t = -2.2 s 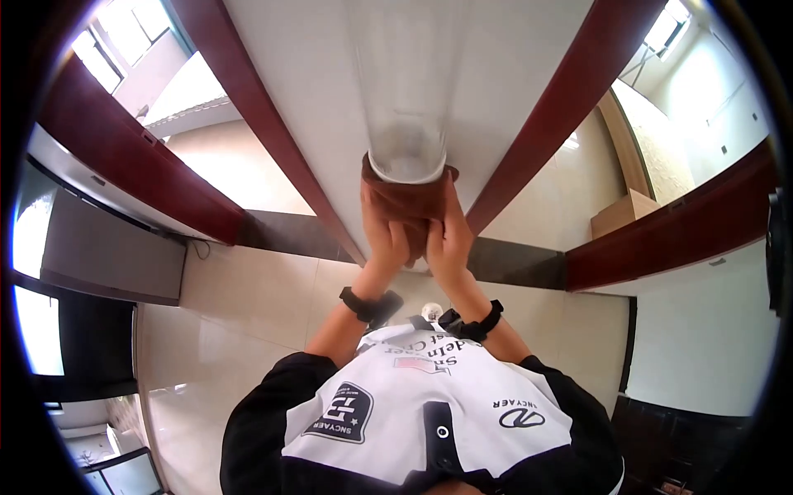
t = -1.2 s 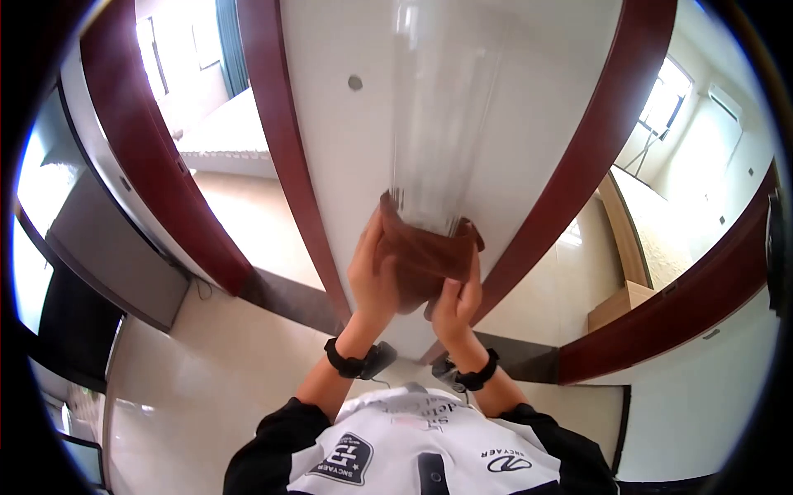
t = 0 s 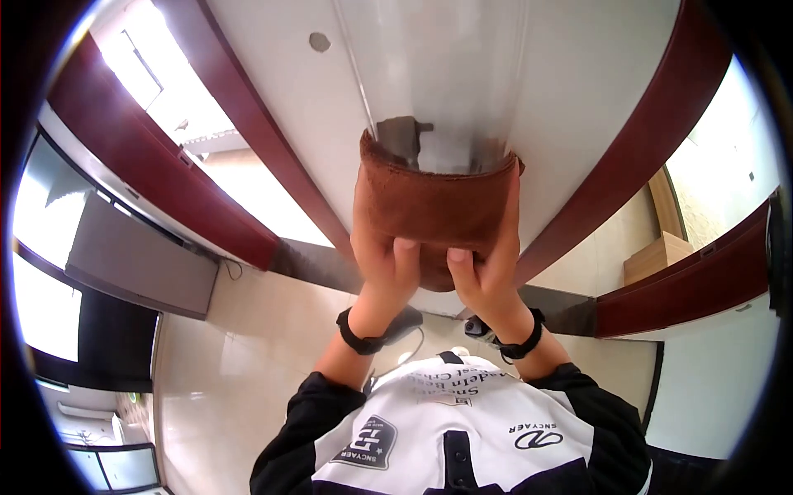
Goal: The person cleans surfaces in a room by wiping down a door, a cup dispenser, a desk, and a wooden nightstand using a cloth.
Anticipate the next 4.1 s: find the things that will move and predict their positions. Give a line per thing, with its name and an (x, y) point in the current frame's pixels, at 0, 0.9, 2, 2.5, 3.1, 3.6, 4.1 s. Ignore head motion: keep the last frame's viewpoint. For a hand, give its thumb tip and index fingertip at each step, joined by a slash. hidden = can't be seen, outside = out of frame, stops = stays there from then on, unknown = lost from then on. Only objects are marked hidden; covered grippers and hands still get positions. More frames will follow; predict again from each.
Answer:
brown cleaning cloth: (437, 213) (441, 274) (447, 291) (446, 296) (441, 305) (448, 310) (437, 331)
left hand: (396, 220)/(374, 166) (425, 283)/(394, 237) (435, 277)/(399, 220) (441, 291)/(403, 235) (425, 294)/(408, 255) (424, 300)/(428, 290) (427, 335)/(423, 326)
right hand: (440, 239)/(506, 154) (444, 292)/(480, 240) (467, 294)/(496, 229) (458, 285)/(490, 238) (458, 293)/(479, 265) (466, 304)/(476, 281) (448, 337)/(446, 307)

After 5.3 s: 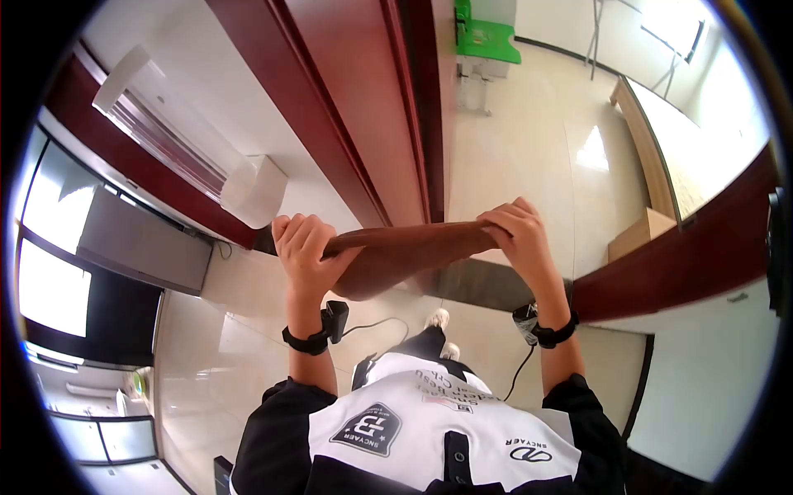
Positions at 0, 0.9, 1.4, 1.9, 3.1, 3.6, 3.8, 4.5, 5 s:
brown cleaning cloth: (403, 251) (377, 135) (399, 176) (361, 13) (313, 21) (350, 108) (350, 129) (365, 115) (348, 29)
left hand: (358, 235)/(330, 244) (294, 156)/(294, 145) (335, 242)/(335, 244) outside (319, 94)/(270, 70) (360, 156)/(329, 144) (379, 167)/(339, 160) (397, 143)/(342, 128) (330, 46)/(293, 7)
right hand: (491, 225)/(486, 218) (417, 83)/(411, 75) (413, 109)/(409, 105) outside outside (304, 80)/(272, 63) (317, 126)/(299, 119) (344, 104)/(301, 94) (355, 19)/outside

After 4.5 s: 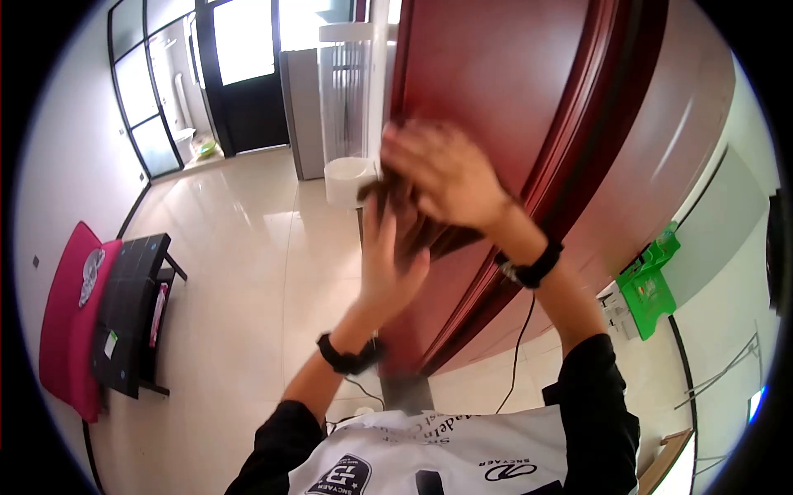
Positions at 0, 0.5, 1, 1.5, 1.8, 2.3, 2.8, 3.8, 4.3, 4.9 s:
brown cleaning cloth: (418, 204) (476, 144) (444, 226) (462, 139) (472, 165) (446, 238) (438, 205) (440, 202) (432, 168) (417, 199)
left hand: (421, 245)/(399, 195) (450, 143)/(444, 93) (415, 225)/(413, 187) (519, 88)/(562, 60) (540, 149)/(581, 120) (481, 258)/(510, 247) (466, 184)/(512, 165) (419, 207)/(391, 165) (399, 192)/(387, 171) (390, 224)/(380, 205)
right hand: (419, 185)/(388, 149) (501, 145)/(538, 109) (478, 219)/(509, 179) (481, 189)/(512, 144) (466, 241)/(502, 207) (454, 284)/(486, 263) (459, 272)/(484, 242) (454, 198)/(503, 158) (402, 175)/(455, 128) (388, 210)/(422, 171)

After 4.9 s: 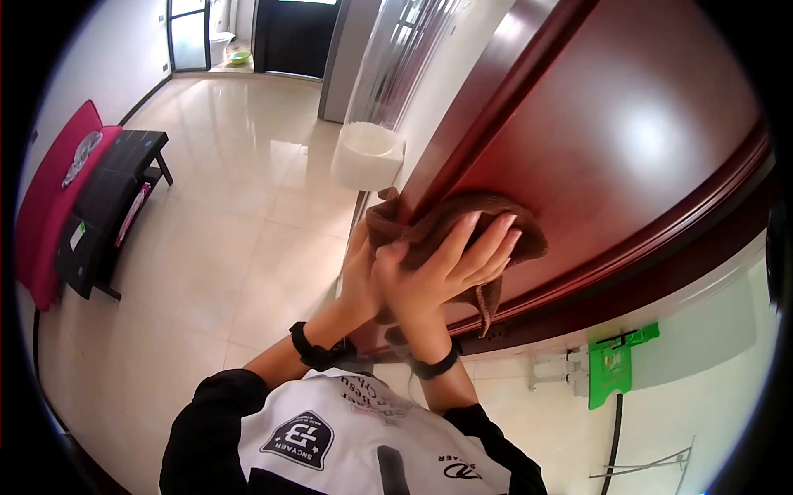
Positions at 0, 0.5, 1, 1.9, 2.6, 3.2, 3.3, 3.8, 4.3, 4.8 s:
brown cleaning cloth: (444, 229) (405, 272) (450, 283) (420, 325) (383, 305) (388, 353) (398, 358) (448, 369) (532, 384) (564, 359)
left hand: (394, 241)/(391, 208) (375, 291)/(378, 266) (421, 284)/(430, 253) (418, 326)/(441, 319) (378, 306)/(380, 299) (378, 353)/(397, 332) (387, 356)/(407, 339) (457, 355)/(465, 353) (504, 370)/(525, 351) (537, 341)/(533, 338)
right hand: (400, 233)/(471, 206) (372, 276)/(377, 250) (480, 290)/(526, 272) (428, 345)/(459, 324) (388, 320)/(405, 296) (382, 368)/(414, 353) (395, 365)/(430, 355) (449, 378)/(455, 368) (555, 385)/(556, 381) (599, 362)/(598, 357)

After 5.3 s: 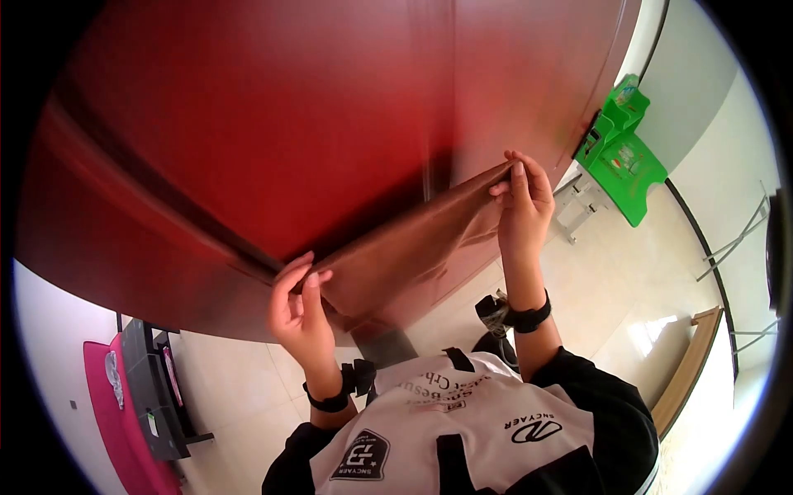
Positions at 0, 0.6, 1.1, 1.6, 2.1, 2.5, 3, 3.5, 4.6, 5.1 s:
brown cleaning cloth: (415, 245) (619, 144) (667, 178) (658, 180) (648, 176) (634, 186) (627, 186) (622, 182) (626, 163) (633, 157)
left hand: (312, 272)/(308, 265) (591, 132)/(592, 126) (652, 145)/(654, 142) (638, 153)/(638, 154) (625, 158)/(623, 156) (628, 179)/(627, 168) (626, 190)/(619, 179) (622, 185)/(613, 176) (628, 178)/(626, 174) (638, 159)/(637, 155)
right hand: (514, 169)/(508, 158) (650, 155)/(645, 150) (691, 211)/(688, 207) (681, 203)/(678, 203) (670, 179)/(668, 179) (639, 197)/(638, 186) (632, 191)/(627, 176) (630, 184)/(623, 173) (639, 162)/(637, 157) (636, 159)/(635, 155)

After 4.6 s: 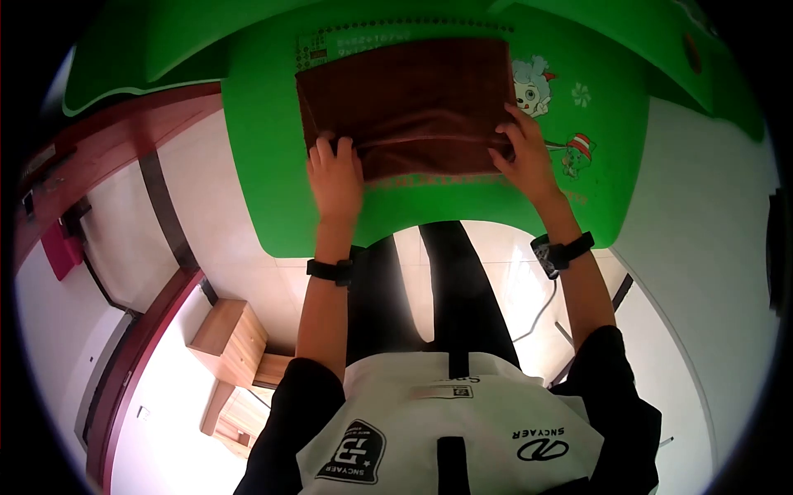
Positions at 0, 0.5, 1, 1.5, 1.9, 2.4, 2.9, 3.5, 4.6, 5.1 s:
brown cleaning cloth: (409, 109) (411, 117) (464, 184) (456, 309) (478, 293) (407, 205) (407, 174) (410, 147) (388, 182) (362, 113)
left hand: (350, 153)/(347, 141) (347, 153)/(343, 142) (274, 219)/(279, 209) (138, 275)/(135, 250) (143, 310)/(143, 292) (322, 268)/(324, 261) (333, 225)/(334, 217) (318, 107)/(314, 104) (377, 190)/(370, 154) (349, 114)/(328, 84)
right hand: (497, 146)/(502, 130) (495, 129)/(505, 118) (619, 225)/(623, 212) (691, 243)/(690, 222) (674, 284)/(672, 258) (534, 272)/(528, 262) (523, 210)/(519, 204) (510, 90)/(508, 85) (412, 186)/(403, 152) (383, 107)/(371, 75)

